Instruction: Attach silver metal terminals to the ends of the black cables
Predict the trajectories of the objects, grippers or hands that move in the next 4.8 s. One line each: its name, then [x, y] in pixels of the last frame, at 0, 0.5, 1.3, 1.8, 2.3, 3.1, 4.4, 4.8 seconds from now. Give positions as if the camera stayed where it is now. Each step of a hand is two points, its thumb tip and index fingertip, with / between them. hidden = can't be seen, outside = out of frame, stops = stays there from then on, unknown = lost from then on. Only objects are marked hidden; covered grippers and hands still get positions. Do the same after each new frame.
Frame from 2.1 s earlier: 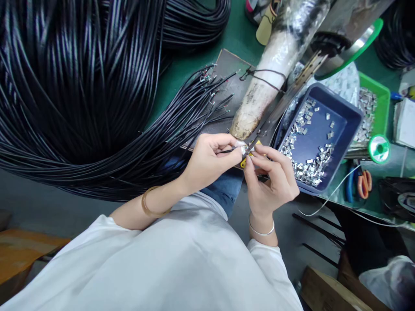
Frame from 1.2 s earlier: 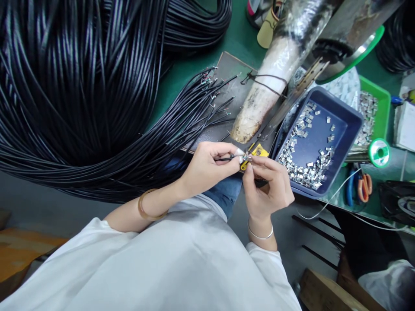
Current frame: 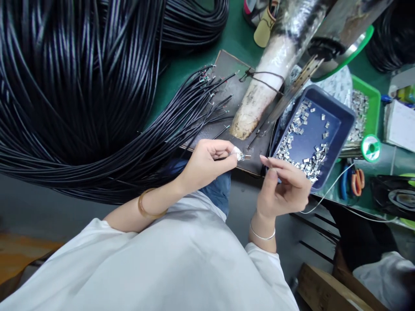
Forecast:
yellow plastic clip: hidden hidden hidden hidden hidden [208, 175] [256, 136] [256, 136]
black cable: [223, 157] [226, 155] [225, 153] [227, 152] [227, 155] [201, 137] hidden hidden
black cable: hidden hidden hidden hidden hidden hidden [250, 199] [231, 169]
left hand: [240, 157]/[238, 163] [241, 156]/[237, 162] [242, 154]/[244, 158] [242, 154]/[246, 158] [245, 156]/[242, 161] [202, 136]/[205, 135] [251, 205]/[257, 209] [246, 173]/[245, 174]
right hand: [268, 167]/[275, 167] [248, 163]/[250, 164] [247, 164]/[250, 168] [249, 162]/[252, 165] [250, 161]/[250, 162] [202, 164]/[205, 160] [339, 217]/[331, 219] [310, 164]/[309, 167]

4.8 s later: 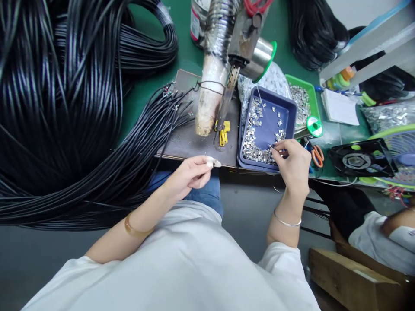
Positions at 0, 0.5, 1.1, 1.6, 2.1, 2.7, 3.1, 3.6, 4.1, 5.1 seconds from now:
black cable: [204, 165] [205, 160] [204, 161] [201, 163] [201, 162] [199, 160] [196, 154] [199, 151] stops
silver metal terminal: hidden [268, 148] [231, 160] [217, 155] [219, 158] [214, 159] [215, 152] [216, 147] stops
thin solder wire: hidden [266, 141] [248, 140] [225, 138] [225, 137] hidden hidden hidden hidden hidden
left hand: [217, 165]/[218, 167] [217, 162]/[217, 163] [217, 160]/[211, 162] [213, 160]/[213, 161] [217, 160]/[216, 167] [215, 162]/[210, 163] [211, 153]/[212, 158] [212, 149]/[213, 152] [211, 146]/[214, 149] [212, 150]/[213, 153]
right hand: [273, 149]/[274, 152] [268, 146]/[270, 147] [231, 162]/[233, 165] [219, 159]/[217, 156] [223, 158]/[222, 157] [229, 157]/[230, 158] [221, 161]/[220, 160] [220, 158]/[219, 157] [219, 156]/[217, 154] [219, 154]/[218, 152]

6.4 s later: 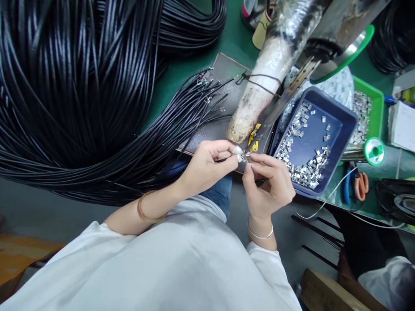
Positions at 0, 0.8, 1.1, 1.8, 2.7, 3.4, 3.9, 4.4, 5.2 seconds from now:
black cable: [224, 159] [223, 160] [224, 157] [223, 167] [224, 174] [225, 158] [223, 159] [207, 177] hidden
thin solder wire: hidden hidden hidden hidden hidden hidden [266, 145] [317, 145] [303, 135]
left hand: [243, 160]/[240, 163] [241, 160]/[242, 164] [243, 158]/[239, 163] [239, 170]/[241, 172] [234, 173]/[245, 169] [239, 160]/[242, 161] [239, 160]/[240, 164] [224, 178]/[228, 174] [230, 180]/[231, 173]
right hand: [247, 165]/[249, 167] [246, 168]/[246, 166] [247, 164]/[247, 161] [251, 166]/[252, 165] [275, 179]/[275, 174] [246, 166]/[250, 167] [243, 168]/[247, 169] [326, 185]/[340, 184] [302, 156]/[308, 161]

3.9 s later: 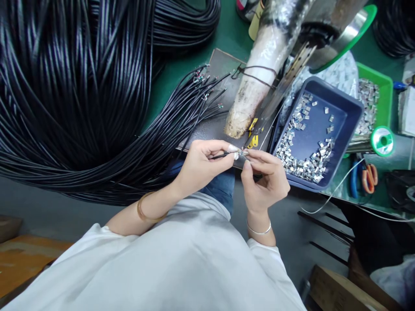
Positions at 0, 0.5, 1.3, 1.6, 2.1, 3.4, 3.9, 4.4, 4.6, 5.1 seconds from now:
black cable: [222, 155] [206, 174] hidden hidden hidden hidden hidden hidden hidden hidden
black cable: hidden hidden [213, 169] [225, 166] [225, 171] [222, 165] [221, 160] [223, 156] stops
silver metal terminal: hidden hidden [304, 156] [259, 166] [248, 165] [245, 161] [246, 157] [244, 152] stops
thin solder wire: [265, 139] [318, 136] [304, 127] [265, 144] [263, 139] hidden hidden hidden hidden hidden
left hand: [238, 156]/[239, 159] [224, 174]/[228, 170] [227, 175]/[229, 168] [245, 170]/[238, 168] [247, 173]/[246, 173] [241, 168]/[244, 169] [240, 161]/[240, 164] [239, 158]/[238, 162] stops
right hand: [243, 163]/[246, 164] [329, 177]/[344, 176] [304, 149]/[309, 154] [259, 170]/[261, 173] [248, 168]/[247, 169] [246, 168]/[245, 165] [252, 169]/[251, 168] [244, 166]/[245, 167] [245, 163]/[246, 163] [244, 162]/[246, 162]

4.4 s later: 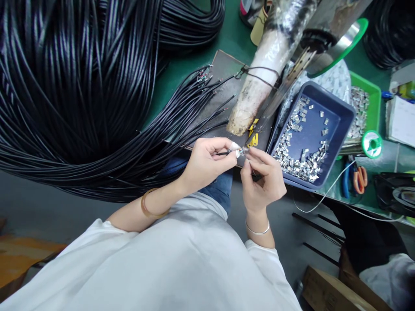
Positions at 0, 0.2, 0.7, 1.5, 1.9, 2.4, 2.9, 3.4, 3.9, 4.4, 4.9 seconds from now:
silver metal terminal: [245, 149] [247, 149] [246, 148] [246, 148] [246, 152] [240, 161] [244, 148] [244, 145] [247, 153] [246, 153] [246, 146]
left hand: [240, 155]/[239, 159] [241, 152]/[239, 156] [240, 153]/[239, 158] [240, 152]/[239, 157] [240, 155]/[236, 162] [239, 161]/[235, 164] [239, 154]/[242, 154] [235, 152]/[244, 151] [236, 161]/[237, 164] [242, 159]/[238, 164] [248, 150]/[245, 153]
right hand: [244, 163]/[246, 164] [245, 160]/[246, 160] [244, 160]/[246, 159] [245, 157]/[245, 155] [242, 161]/[244, 160] [240, 167]/[241, 167] [244, 159]/[244, 158] [242, 158]/[243, 158] [244, 162]/[243, 160] [285, 171]/[308, 162] [245, 159]/[248, 161]

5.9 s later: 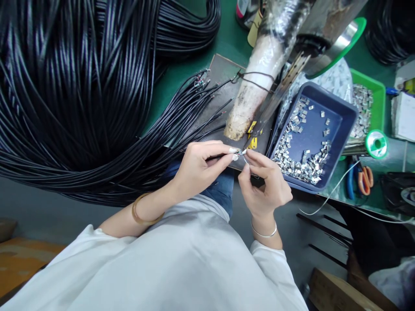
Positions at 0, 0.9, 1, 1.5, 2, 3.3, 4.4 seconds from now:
black cable: [220, 155] [221, 156] [222, 156] [222, 155] [211, 191] hidden hidden
left hand: [238, 156]/[241, 157] [242, 156]/[241, 158] [241, 156]/[241, 158] [240, 155]/[242, 156] [217, 195]/[218, 200] [239, 169]/[231, 166] [246, 168]/[236, 163]

